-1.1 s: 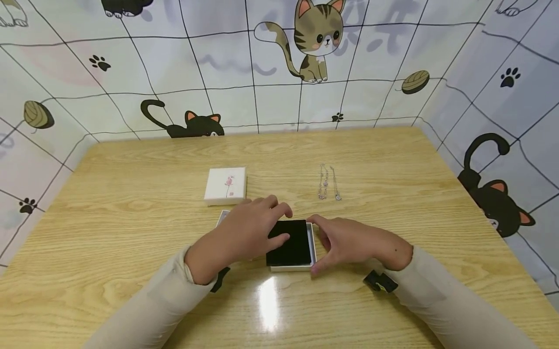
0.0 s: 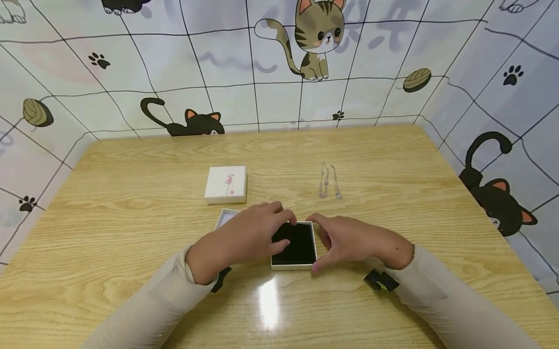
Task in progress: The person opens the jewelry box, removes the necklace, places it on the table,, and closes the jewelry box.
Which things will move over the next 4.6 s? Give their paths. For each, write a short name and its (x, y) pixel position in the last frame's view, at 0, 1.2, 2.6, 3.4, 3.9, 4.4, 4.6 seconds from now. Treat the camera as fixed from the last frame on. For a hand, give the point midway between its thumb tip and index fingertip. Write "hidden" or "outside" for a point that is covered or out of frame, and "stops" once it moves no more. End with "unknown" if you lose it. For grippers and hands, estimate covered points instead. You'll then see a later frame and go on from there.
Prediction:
left hand: (295, 235) (293, 242) (291, 251) (292, 251) (294, 252) (300, 250) (301, 250)

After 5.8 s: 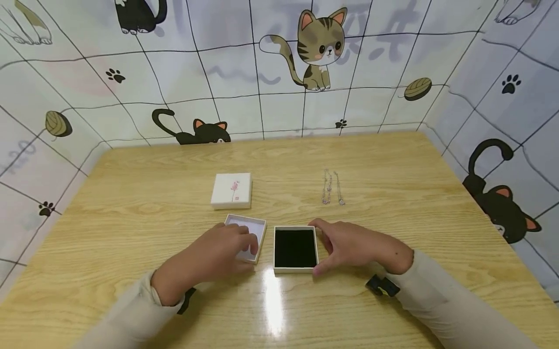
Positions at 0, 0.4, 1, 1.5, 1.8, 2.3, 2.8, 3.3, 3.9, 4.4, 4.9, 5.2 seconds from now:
white box lid with pink flower: (245, 236) (246, 235) (246, 230) (247, 226) (245, 232) (249, 240) (233, 229) (234, 232) (242, 226) (253, 217) (268, 213) (269, 209)
left hand: (255, 262) (260, 263) (256, 255) (271, 243) (269, 246) (266, 251) (266, 258) (262, 259) (264, 250) (268, 240) (273, 231) (272, 224)

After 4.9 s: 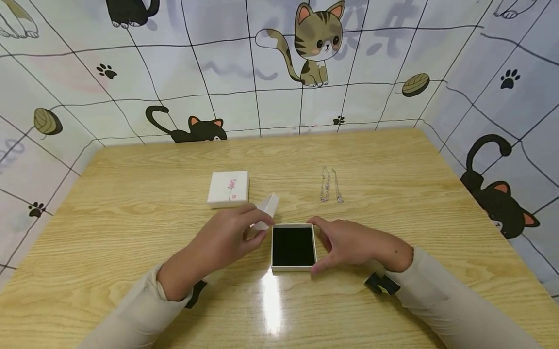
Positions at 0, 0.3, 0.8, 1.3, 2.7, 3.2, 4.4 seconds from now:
white box lid with pink flower: (266, 212) (267, 208) (270, 213) (276, 222) (288, 237) (292, 241) (296, 245)
white jewelry box base: (293, 248) (293, 248) (293, 248) (293, 248) (293, 248) (291, 271) (296, 272)
left hand: (271, 230) (270, 223) (264, 217) (269, 216) (277, 234) (281, 241) (285, 246)

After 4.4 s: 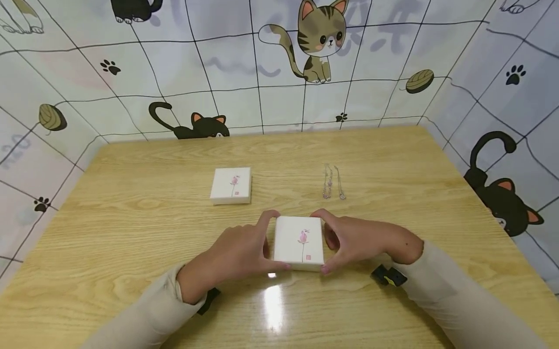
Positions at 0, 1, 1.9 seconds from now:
white box lid with pink flower: (299, 241) (296, 248) (288, 239)
white jewelry box base: (299, 268) (295, 273) (288, 262)

